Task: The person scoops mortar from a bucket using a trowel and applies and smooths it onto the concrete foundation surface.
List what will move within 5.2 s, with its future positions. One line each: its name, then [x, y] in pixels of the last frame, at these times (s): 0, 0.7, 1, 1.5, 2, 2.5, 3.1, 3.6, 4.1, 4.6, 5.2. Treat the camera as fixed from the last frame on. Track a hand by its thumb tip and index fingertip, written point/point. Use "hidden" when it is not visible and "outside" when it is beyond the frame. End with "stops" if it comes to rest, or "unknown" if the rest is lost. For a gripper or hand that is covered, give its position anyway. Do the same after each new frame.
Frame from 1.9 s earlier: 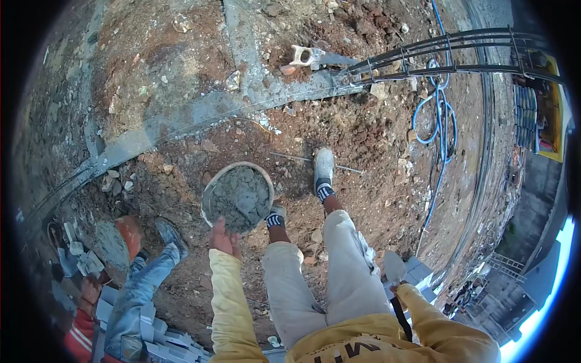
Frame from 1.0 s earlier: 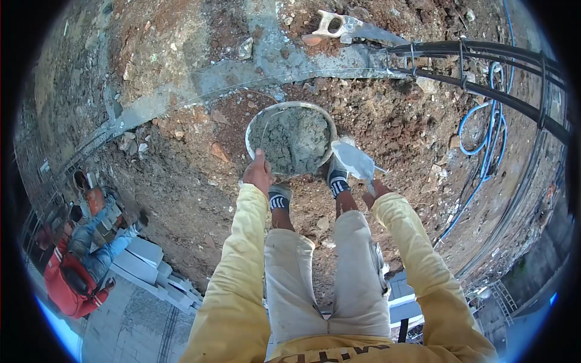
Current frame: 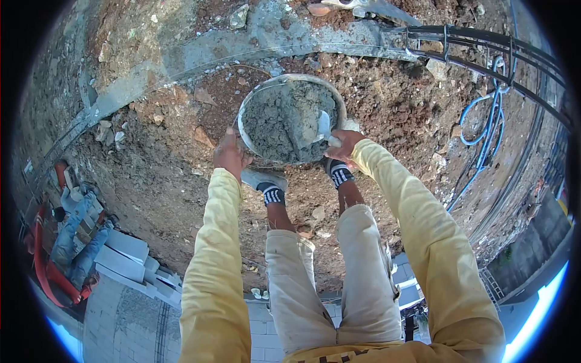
metal masonry trowel: [320, 128] [338, 112] [370, 57] [360, 31] [365, 58] [361, 50] [352, 103] [316, 113] [339, 110] [384, 42] [374, 71]
left hand: [229, 126]/[235, 146] [219, 111]/[224, 115] [226, 66]/[225, 69] [245, 38]/[240, 35] [251, 53]/[245, 46] [237, 64]/[232, 54] [243, 56]/[238, 49] [239, 55]/[235, 46] [240, 56]/[238, 45] [239, 57]/[235, 46] [241, 58]/[240, 51]
right hand: [326, 153]/[331, 135] [358, 142]/[357, 124] [388, 91]/[393, 81] [383, 57]/[385, 45] [363, 84]/[370, 80] [359, 70]/[361, 69] [374, 130]/[383, 117] [324, 131]/[329, 122] [361, 135]/[360, 119] [409, 71]/[406, 52] [371, 95]/[373, 92]

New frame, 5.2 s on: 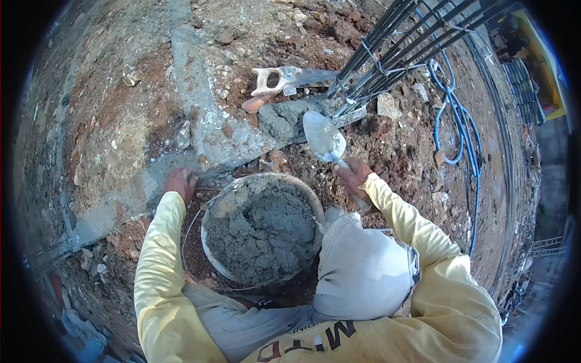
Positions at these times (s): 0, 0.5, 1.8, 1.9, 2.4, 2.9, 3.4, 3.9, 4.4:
metal masonry trowel: [326, 140] [314, 127] [324, 126] [318, 133] [330, 172] [329, 145] [317, 156] [294, 200] [282, 231]
hand saw with pale handle: [294, 79] [294, 79] [294, 79] [294, 79] [296, 69] [299, 55] stops
left hand: [194, 179]/[192, 171] [194, 182]/[192, 178] [204, 152]/[198, 140] [220, 137]/[212, 121] [254, 83]/[254, 84] [245, 153]/[242, 145] [213, 157]/[210, 151] [214, 190]/[211, 185] [207, 196]/[206, 196]
right hand: [335, 166]/[336, 165] [316, 146]/[317, 149] [324, 151]/[323, 152] [327, 161]/[323, 162] [343, 199]/[339, 197] [333, 174]/[327, 177] [335, 190]/[330, 183] [340, 216]/[334, 197] [288, 240]/[299, 235]

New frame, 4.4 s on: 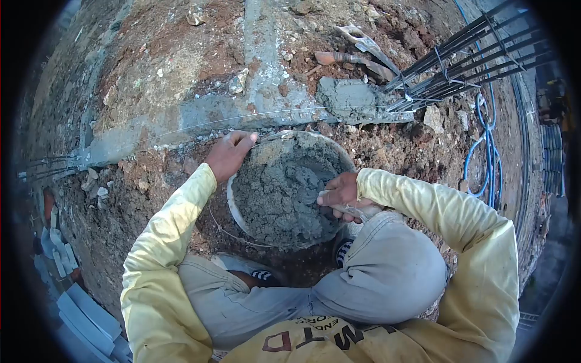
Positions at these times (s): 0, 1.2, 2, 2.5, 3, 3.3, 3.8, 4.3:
metal masonry trowel: [318, 194] [313, 81] [359, 109] [333, 142] [333, 172] [321, 183] [328, 170] [257, 80]
left hand: [254, 136]/[248, 139] [251, 136]/[247, 140] [251, 139]/[252, 141] [248, 133]/[254, 141] [246, 135]/[247, 141] [246, 133]/[248, 140] [233, 125]/[227, 120] [218, 135]/[207, 118]
right hand: [323, 203]/[330, 205] [348, 101]/[343, 84] [370, 133]/[368, 135] [379, 168]/[371, 150] [356, 203]/[356, 187] [333, 205]/[342, 207] [371, 188]/[360, 174] [299, 100]/[289, 79]

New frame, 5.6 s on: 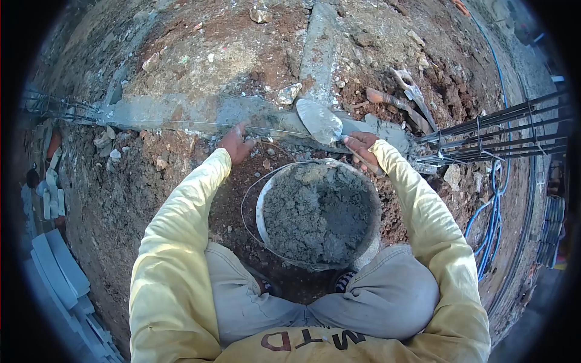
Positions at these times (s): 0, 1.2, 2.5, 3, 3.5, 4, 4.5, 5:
metal masonry trowel: [322, 124] [368, 140] [351, 181] [345, 212] [356, 204] [341, 165] [250, 82] [352, 173]
left hand: [253, 142]/[246, 122] [250, 143]/[244, 121] [260, 132]/[255, 116] [254, 132]/[250, 118] [246, 140]/[241, 125] [240, 142]/[235, 128] [226, 156]/[220, 146] [259, 180]/[263, 196]
right hand: [346, 139]/[344, 143] [381, 158]/[380, 162] [382, 209]/[378, 195] [347, 227]/[353, 233] [375, 238]/[379, 238] [385, 204]/[386, 193] [281, 118]/[288, 103] [410, 197]/[402, 182]

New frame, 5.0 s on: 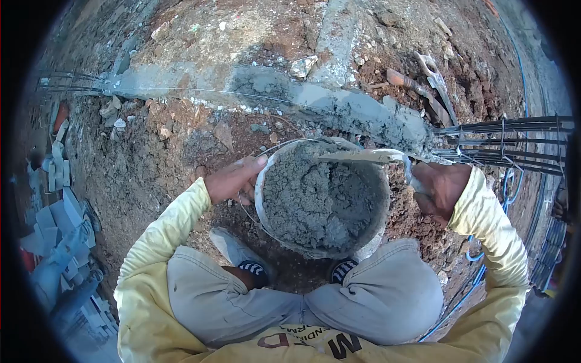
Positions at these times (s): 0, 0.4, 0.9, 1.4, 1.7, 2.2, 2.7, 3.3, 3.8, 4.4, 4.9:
white bucket of mortar: [322, 198] [321, 197] [324, 197] [338, 196] [335, 196] [328, 195] [325, 198] stops
metal masonry trowel: [365, 157] [343, 183] [337, 161] [386, 188] [377, 189] [356, 178] [324, 127] [286, 75] [284, 82] [315, 93] [279, 80]
left hand: [261, 156]/[265, 172] [265, 155]/[270, 174] [271, 153]/[273, 175] [296, 152]/[294, 178] [295, 153]/[293, 175] [277, 155]/[278, 174] [245, 152]/[262, 176] [212, 180]/[230, 195] [219, 167]/[238, 182] [241, 141]/[254, 158] [232, 103]/[236, 106]
right hand: [424, 193]/[418, 175] [387, 207]/[383, 188] [386, 174]/[380, 153] [393, 215]/[402, 212] [378, 218]/[381, 220] [383, 228]/[379, 221] [377, 167]/[373, 162] [318, 101]/[322, 86] [306, 85]/[315, 95] [335, 107]/[341, 106] [294, 94]/[308, 98]

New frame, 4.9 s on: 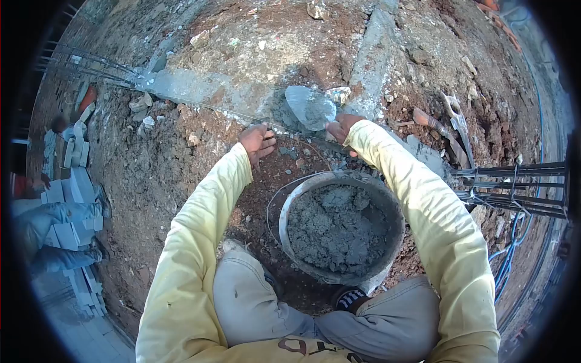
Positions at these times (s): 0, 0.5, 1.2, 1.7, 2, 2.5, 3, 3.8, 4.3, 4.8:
metal masonry trowel: [314, 110] [349, 131] [356, 107] [339, 131] [402, 154] [404, 217] [383, 219] [407, 101] [401, 137] [362, 201]
left hand: [265, 124]/[268, 127] [266, 116]/[268, 120] [259, 129]/[262, 135] [266, 142]/[267, 145] [265, 139]/[265, 143] [338, 165]/[328, 159] [334, 323]/[351, 297] [322, 320]/[341, 291] [307, 324]/[328, 302] [307, 332]/[327, 317]
right hand: [327, 126]/[338, 131] [364, 148]/[372, 144] [368, 129]/[373, 134] [353, 149]/[361, 142] [411, 176]/[414, 175] [426, 255]/[435, 237] [392, 247]/[401, 238] [426, 157]/[427, 138] [421, 198]/[425, 175] [385, 231]/[386, 217]

